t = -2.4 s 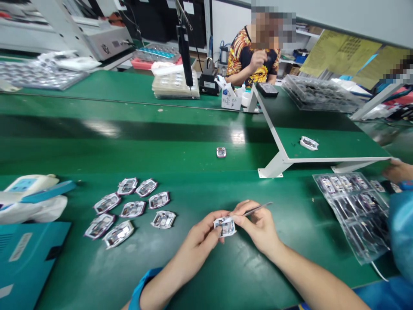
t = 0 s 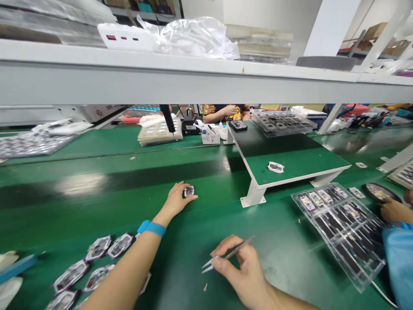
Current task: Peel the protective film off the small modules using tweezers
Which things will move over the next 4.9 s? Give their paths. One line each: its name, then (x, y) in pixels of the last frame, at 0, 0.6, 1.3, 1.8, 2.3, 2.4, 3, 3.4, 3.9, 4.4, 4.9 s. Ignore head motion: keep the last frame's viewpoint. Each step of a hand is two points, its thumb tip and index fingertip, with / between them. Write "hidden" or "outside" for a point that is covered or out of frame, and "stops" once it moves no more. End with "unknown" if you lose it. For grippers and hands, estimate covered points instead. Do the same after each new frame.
metal tweezers: (229, 254) (233, 249) (229, 249) (226, 254) (224, 259) (228, 251) (225, 277) (230, 246) stops
small white and purple module: (188, 191) (186, 243) (174, 276) (178, 274) (174, 271) (179, 273) (180, 276) (183, 272) stops
left hand: (198, 195)/(192, 187) (206, 250)/(200, 230) (204, 279)/(203, 259) (212, 286)/(207, 260) (203, 268)/(203, 258) (209, 276)/(208, 256) (213, 285)/(212, 261) (202, 261)/(209, 256) (208, 268)/(210, 259) stops
right hand: (213, 261)/(216, 257) (218, 253)/(220, 253) (218, 253)/(221, 252) (209, 262)/(213, 258) (209, 268)/(213, 265) (213, 257)/(217, 254) (202, 282)/(198, 287) (215, 253)/(218, 252) stops

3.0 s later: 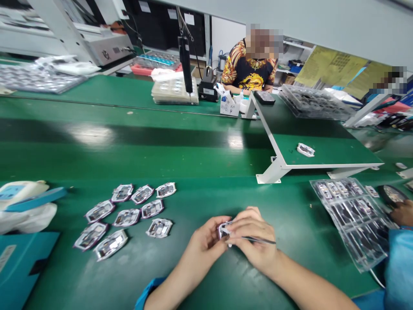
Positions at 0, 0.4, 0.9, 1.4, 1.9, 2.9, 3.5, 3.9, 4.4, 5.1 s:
metal tweezers: (252, 239) (255, 214) (253, 211) (253, 212) (253, 213) (256, 216) (252, 214) (253, 214) (253, 213) (254, 217)
left hand: (235, 242)/(231, 223) (225, 221)/(227, 218) (230, 228)/(229, 221) (231, 229)/(230, 221) (231, 230)/(230, 220) (223, 218)/(226, 216) (226, 222)/(229, 220) (227, 224)/(231, 221) (227, 230)/(231, 222) (227, 230)/(232, 222)
right hand: (228, 238)/(226, 242) (239, 216)/(241, 216) (239, 214)/(241, 215) (237, 215)/(240, 216) (238, 215)/(240, 217) (240, 217)/(241, 217) (234, 218)/(237, 219) (235, 217)/(237, 218) (236, 218)/(239, 219) (235, 224)/(239, 223)

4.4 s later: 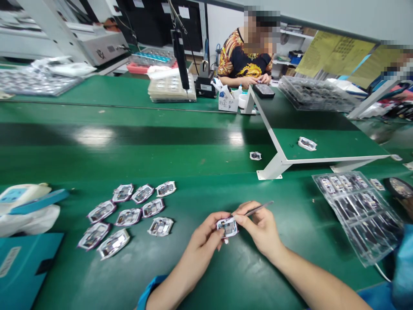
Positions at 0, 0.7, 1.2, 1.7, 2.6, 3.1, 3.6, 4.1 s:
metal tweezers: (253, 210) (254, 214) (254, 215) (254, 216) (260, 217) (270, 210) (256, 213) (255, 217)
small white and purple module: (227, 227) (226, 229) (222, 222) (175, 207) stops
small white and purple module: (256, 156) (256, 156) (256, 156) (256, 156) (251, 154) (251, 200) (227, 232) (224, 229)
left hand: (227, 228)/(231, 220) (227, 228)/(232, 219) (227, 230)/(227, 210) (174, 199)/(175, 194) (245, 163)/(243, 156) (242, 207)/(234, 192) (233, 237)/(234, 222) (236, 235)/(228, 220)
right hand: (235, 216)/(239, 216) (235, 221)/(238, 220) (237, 219)/(239, 218) (239, 219)/(240, 218) (245, 222)/(247, 220) (255, 210)/(256, 210) (239, 216)/(240, 217) (237, 219)/(239, 218)

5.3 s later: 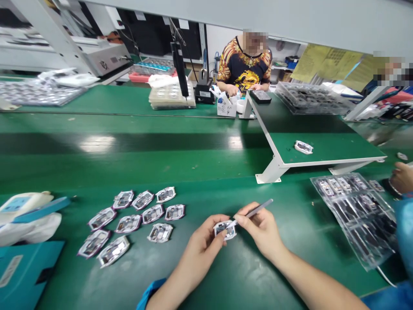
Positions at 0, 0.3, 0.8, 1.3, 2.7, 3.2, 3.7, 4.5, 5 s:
metal tweezers: (252, 213) (253, 212) (254, 212) (253, 216) (252, 213) (253, 213) (254, 215) (254, 225) (254, 226)
right hand: (236, 217)/(239, 218) (237, 216)/(240, 217) (237, 216)/(240, 216) (236, 218)/(238, 221) (235, 217)/(237, 218) (235, 219)/(238, 219) (235, 220)/(238, 221) (234, 229)/(235, 231) (234, 231)/(235, 233)

